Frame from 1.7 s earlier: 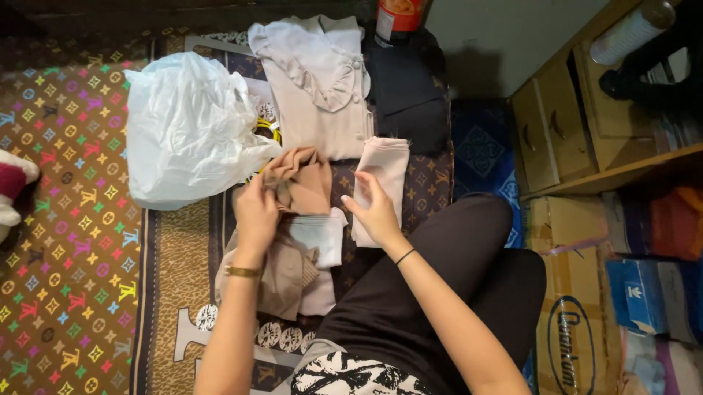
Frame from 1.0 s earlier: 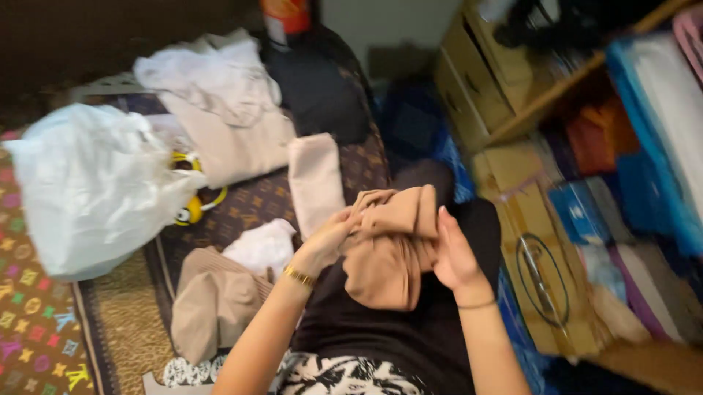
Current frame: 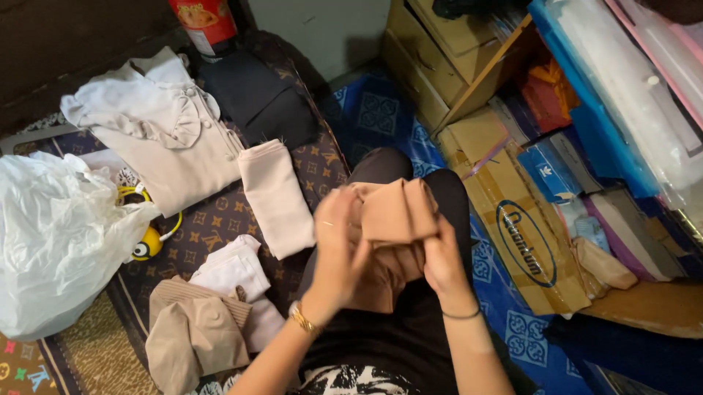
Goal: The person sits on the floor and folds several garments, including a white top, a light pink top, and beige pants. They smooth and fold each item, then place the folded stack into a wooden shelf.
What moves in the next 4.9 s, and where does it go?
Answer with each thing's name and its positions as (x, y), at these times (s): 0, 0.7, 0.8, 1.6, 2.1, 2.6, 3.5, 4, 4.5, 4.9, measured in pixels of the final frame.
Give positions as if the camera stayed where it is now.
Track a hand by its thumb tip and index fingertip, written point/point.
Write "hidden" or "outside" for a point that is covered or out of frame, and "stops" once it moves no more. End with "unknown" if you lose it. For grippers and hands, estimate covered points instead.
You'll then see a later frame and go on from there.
tan-brown cloth: (391, 236) (390, 230) (396, 216) (393, 185) (472, 189) (492, 204) (389, 277) (390, 282) (397, 247) (396, 234)
left hand: (364, 236)/(353, 194) (376, 193)/(389, 196) (378, 175)/(390, 181) (367, 153)/(370, 143) (426, 159)/(445, 119) (404, 189)/(419, 154) (342, 360)/(361, 348) (335, 346)/(363, 357) (373, 210)/(343, 220) (372, 298)/(389, 251)
right hand: (416, 225)/(411, 208) (421, 225)/(428, 199) (429, 215)/(433, 193) (429, 196)/(431, 201) (566, 142)/(580, 137) (613, 179)/(629, 181) outside/(416, 363) (442, 375)/(423, 370) (446, 231)/(451, 208) (402, 306)/(411, 241)

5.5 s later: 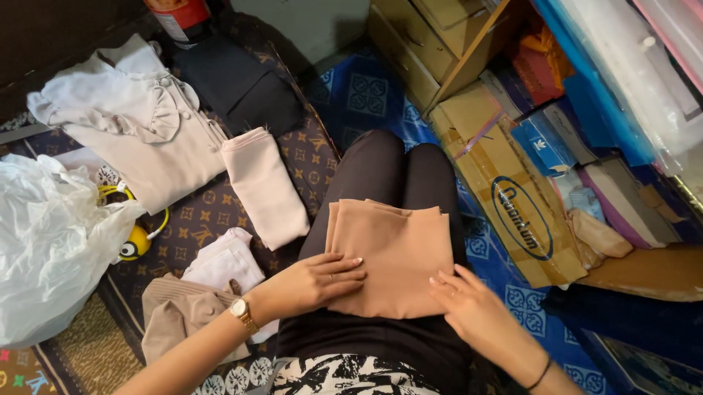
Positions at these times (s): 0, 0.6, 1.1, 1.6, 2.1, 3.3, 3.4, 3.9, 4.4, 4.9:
tan-brown cloth: (390, 257) (394, 225) (389, 226) (283, 194) (250, 194) (256, 184) stops
light lilac-pink cloth: (226, 266) (226, 266) (226, 266) (226, 266) (226, 266) (230, 288) (223, 278) (248, 223) (318, 236) (405, 173)
beige garment with ribbed band: (181, 315) (181, 315) (181, 315) (181, 315) (181, 315) (154, 331) (130, 332) stops
left hand: (341, 293)/(363, 279) (346, 198)/(333, 217) (376, 220)/(345, 214) (286, 237)/(280, 233) (287, 234)/(284, 245) (123, 362)/(75, 354) (98, 355)/(39, 355) (195, 255)/(266, 222) (267, 222)/(303, 205) (279, 191)/(345, 150)
right hand: (452, 310)/(427, 287) (441, 214)/(453, 217) (407, 237)/(430, 220) (310, 154)/(288, 132) (238, 155)/(217, 135) (226, 276)/(221, 251) (225, 258)/(218, 239) (307, 322)/(316, 307) (386, 228)/(355, 203) (452, 162)/(480, 141)

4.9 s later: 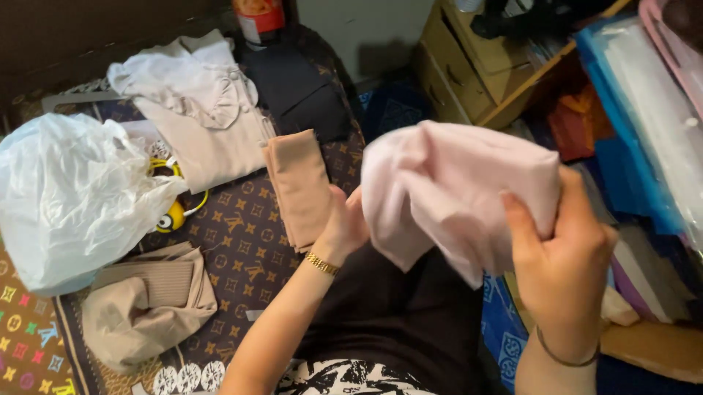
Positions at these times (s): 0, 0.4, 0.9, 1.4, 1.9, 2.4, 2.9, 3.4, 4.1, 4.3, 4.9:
light lilac-pink cloth: (456, 197) (502, 216) (432, 252) (410, 238) (416, 236) (418, 246) (414, 239) (452, 217) (418, 255) (412, 251) (407, 254)
left hand: (332, 192)/(393, 168) (391, 218)/(401, 188) (403, 198)/(399, 199) (386, 174)/(386, 182) (385, 164)/(392, 165) (431, 226)/(412, 180) (376, 201)/(386, 192) (363, 234)/(400, 239) (352, 216)/(355, 207) (361, 229)/(360, 226) (357, 240)/(338, 234)
right hand: (510, 194)/(540, 181) (588, 163)/(591, 192) (497, 228)/(525, 209) (451, 240)/(442, 208) (461, 218)/(469, 225) (429, 197)/(431, 185) (482, 204)/(477, 193) (533, 293)/(527, 274) (489, 275)/(482, 264) (474, 266)/(468, 257) (466, 269)/(483, 273)

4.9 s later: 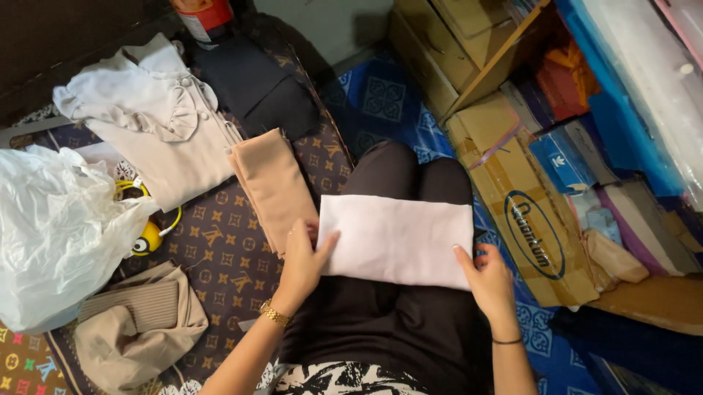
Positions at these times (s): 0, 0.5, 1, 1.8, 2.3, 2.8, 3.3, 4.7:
tan-brown cloth: (274, 189) (274, 189) (274, 189) (268, 191) (244, 218) (201, 279) (207, 269) (207, 269)
light lilac-pink cloth: (395, 240) (375, 218) (217, 265) (212, 271) stops
beige garment with ribbed band: (141, 326) (141, 326) (141, 326) (141, 326) (141, 326) (141, 326) (146, 318) (451, 217)
left hand: (339, 234)/(319, 230) (319, 234)/(313, 216) (232, 328)/(211, 324) (291, 204)/(253, 204) (258, 227)/(244, 220) (191, 302)/(185, 297) (156, 327)/(129, 320) (395, 171)/(402, 132)
right hand: (457, 249)/(477, 249) (432, 219)/(436, 191) (218, 181)/(207, 166) (259, 182)/(282, 168) (241, 199)/(253, 168) (206, 256)/(231, 213) (202, 262)/(201, 215) (470, 137)/(459, 134)

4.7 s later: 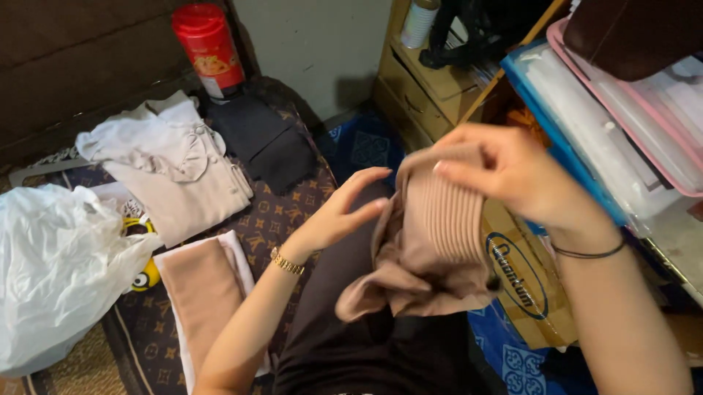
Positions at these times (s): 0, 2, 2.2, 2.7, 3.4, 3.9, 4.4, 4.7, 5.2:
beige garment with ribbed band: (428, 236) (400, 283) (398, 276) (392, 248) (395, 256) (419, 204) (434, 157) (436, 124) (419, 184)
left hand: (382, 204)/(387, 173) (235, 284)/(234, 260) (259, 260)/(253, 243) (378, 255)/(396, 221) (414, 226)/(421, 215) (389, 142)/(411, 131) (329, 73)/(337, 52) (309, 40)/(314, 11) (373, 150)/(359, 150)
right hand: (438, 171)/(431, 171) (530, 394)/(551, 379) (532, 321)/(540, 327) (401, 245)/(404, 233) (419, 241)/(430, 222) (439, 291)/(451, 263) (597, 220)/(567, 200) (586, 207)/(578, 196) (489, 176)/(481, 188)

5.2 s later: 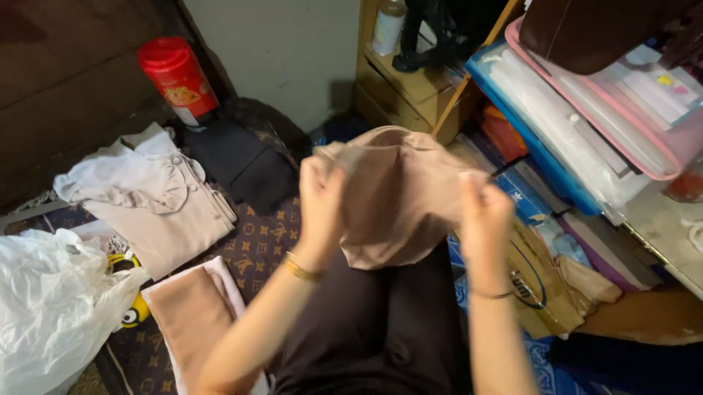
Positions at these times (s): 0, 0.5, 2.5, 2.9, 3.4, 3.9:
beige garment with ribbed band: (395, 195) (394, 187) (468, 95) (433, 255) (375, 285) (350, 281)
left hand: (347, 166)/(333, 168) (395, 204)/(376, 165) (369, 173)/(429, 199) (315, 180)/(365, 162) (257, 244)/(275, 231) (222, 227)/(231, 213)
right hand: (465, 179)/(458, 191) (390, 214)/(373, 204) (592, 118)/(514, 86) (532, 307)/(481, 297) (494, 358)/(469, 344) (470, 343)/(463, 339)

